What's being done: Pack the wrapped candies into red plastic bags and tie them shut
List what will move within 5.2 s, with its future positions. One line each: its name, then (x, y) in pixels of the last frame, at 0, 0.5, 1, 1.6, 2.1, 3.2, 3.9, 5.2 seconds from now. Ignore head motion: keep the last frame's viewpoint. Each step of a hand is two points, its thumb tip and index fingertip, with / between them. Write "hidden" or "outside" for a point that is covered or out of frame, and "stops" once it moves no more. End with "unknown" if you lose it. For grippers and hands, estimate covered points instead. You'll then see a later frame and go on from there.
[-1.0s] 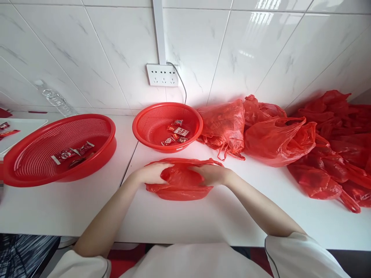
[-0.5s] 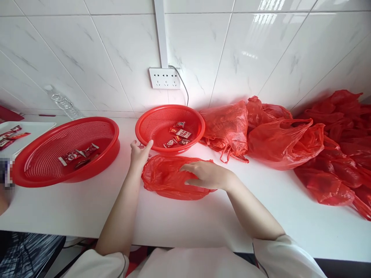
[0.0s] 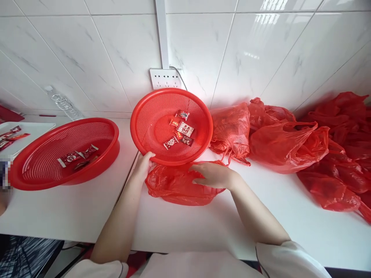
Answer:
red plastic colander basket: (172, 127) (178, 118) (196, 122) (176, 117) (193, 125) (176, 120) (195, 122) (186, 122)
white and red square candy packet: (185, 129) (194, 141) (193, 141) (191, 141) (198, 150) (194, 159) (182, 178) (182, 178)
dark red wrapped candy: hidden hidden (194, 148) (193, 182) stops
red candy with white lettering: hidden hidden hidden hidden hidden hidden (187, 157) (187, 189)
small red and gold candy: (174, 123) (177, 143) (177, 143) (177, 143) (187, 151) (178, 146) (185, 148) (189, 156)
dark red wrapped candy: hidden hidden hidden hidden hidden (188, 144) (196, 149) (195, 150)
left hand: (155, 155)/(155, 150) (164, 158)/(163, 153) (171, 161)/(172, 159) (164, 157)/(163, 153) (171, 161)/(171, 161) (160, 156)/(159, 152) (169, 161)/(167, 161) (166, 160)/(165, 160)
right hand: (195, 180)/(190, 173) (195, 154)/(194, 147) (194, 151)/(192, 146) (195, 168)/(192, 166) (205, 151)/(198, 145) (196, 157)/(191, 154) (190, 159)/(184, 157) (188, 161)/(188, 150)

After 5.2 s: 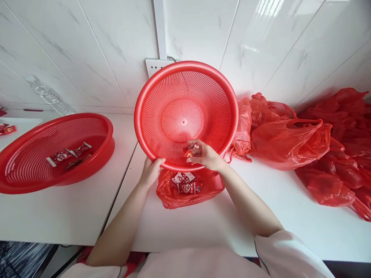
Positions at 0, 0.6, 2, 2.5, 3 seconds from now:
red plastic colander basket: (185, 117) (188, 119) (187, 115) (190, 119) (171, 117)
red and white wrapped candy: hidden hidden (189, 150) (189, 155) (176, 192)
left hand: (165, 158)/(163, 158) (167, 159)/(166, 158) (165, 157)/(162, 160) (164, 157)/(163, 158) (155, 153)/(156, 146)
right hand: (188, 159)/(187, 148) (190, 156)/(183, 154) (187, 161)/(186, 150) (190, 155)/(187, 155) (198, 159)/(190, 149)

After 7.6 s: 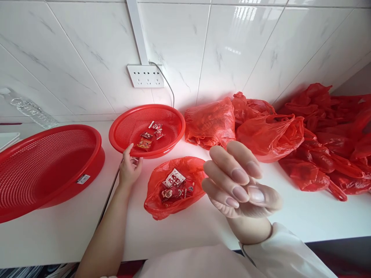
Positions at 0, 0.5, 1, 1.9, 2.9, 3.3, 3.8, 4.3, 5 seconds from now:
red plastic bag: (174, 188) (174, 188) (174, 188) (174, 188) (179, 156) (173, 162) (181, 176) (176, 177) (176, 172)
left hand: (142, 159)/(132, 145) (143, 159)/(132, 145) (143, 159)/(133, 144) (146, 183)/(140, 176) (138, 140)/(139, 141) (148, 150)/(137, 116) (197, 189)/(197, 161) (175, 156)/(180, 164) (173, 147)/(182, 142)
right hand: (254, 193)/(259, 178) (257, 192)/(252, 178) (251, 177)/(211, 141) (203, 177)/(194, 168) (225, 124)/(223, 122) (217, 128)/(215, 124) (185, 186)/(174, 187) (185, 161)/(178, 150) (192, 149)/(197, 138)

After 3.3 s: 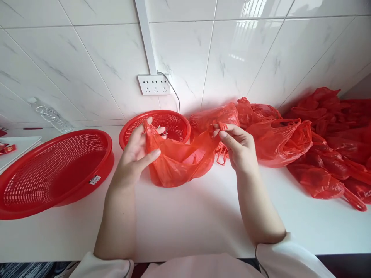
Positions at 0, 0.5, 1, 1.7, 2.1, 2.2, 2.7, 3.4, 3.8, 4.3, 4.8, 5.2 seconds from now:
red plastic bag: (181, 162) (188, 175) (184, 176) (183, 173) (177, 175) (183, 169) (183, 174) (186, 171) (194, 178) (193, 178) outside outside
left hand: (158, 152)/(149, 120) (203, 189)/(203, 163) (183, 157)/(187, 165) (180, 149)/(188, 144) (178, 165)/(183, 160) (174, 160)/(181, 157) (172, 159)/(183, 157) (153, 164)/(155, 172) (169, 181)/(169, 182) (164, 170)/(165, 173) (167, 171)/(166, 173) (167, 171)/(166, 174)
right hand: (222, 132)/(220, 127) (192, 185)/(182, 185) (191, 162)/(185, 152) (198, 151)/(203, 141) (192, 170)/(188, 168) (192, 156)/(186, 149) (191, 159)/(185, 155) (221, 158)/(219, 155) (226, 162)/(220, 157) (200, 178)/(189, 169) outside (312, 135)/(317, 128)

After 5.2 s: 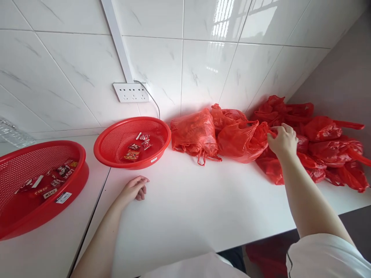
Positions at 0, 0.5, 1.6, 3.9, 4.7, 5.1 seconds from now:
red plastic bag: hidden hidden (159, 181) (157, 186) (161, 189) (151, 190)
left hand: (149, 179)/(148, 182) (149, 181)/(148, 184) (161, 181)/(162, 178) (153, 192)/(156, 181) (152, 196)/(157, 180) (119, 158)/(103, 162)
right hand: (268, 135)/(271, 129) (246, 129)/(247, 131) (174, 178)/(177, 174) unknown

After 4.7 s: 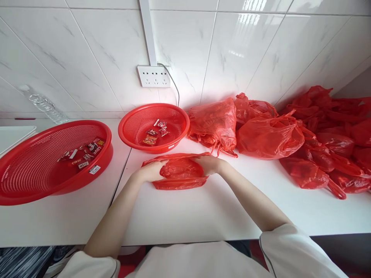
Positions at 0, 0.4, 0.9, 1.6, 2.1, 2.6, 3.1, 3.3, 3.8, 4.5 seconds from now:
red plastic colander basket: (154, 128) (154, 128) (149, 119) (172, 111) (172, 113) (167, 111) (178, 114) (174, 113) (173, 114) (168, 112)
red plastic bag: (180, 171) (174, 169) (184, 165) stops
red candy packet with white ends: hidden hidden (154, 105) (186, 136) (190, 135) (191, 163) stops
red candy packet with white ends: hidden hidden hidden hidden (181, 144) (182, 142) (185, 149) (182, 150) (183, 152) (184, 176)
left hand: (169, 177)/(173, 164) (141, 139)/(126, 141) (144, 149)/(145, 145) (160, 152)/(160, 149) (161, 152)/(161, 148) (159, 152)/(159, 147) (163, 154)/(164, 149) (162, 153)/(162, 148) (161, 152)/(161, 147) (160, 151)/(160, 146)
right hand: (202, 174)/(190, 163) (187, 165)/(182, 157) (194, 156)/(188, 150) (186, 151)/(182, 143) (195, 134)/(191, 133) (196, 152)/(197, 157) (185, 156)/(183, 142) (186, 160)/(182, 145) (186, 152)/(183, 153) (186, 150)/(184, 151)

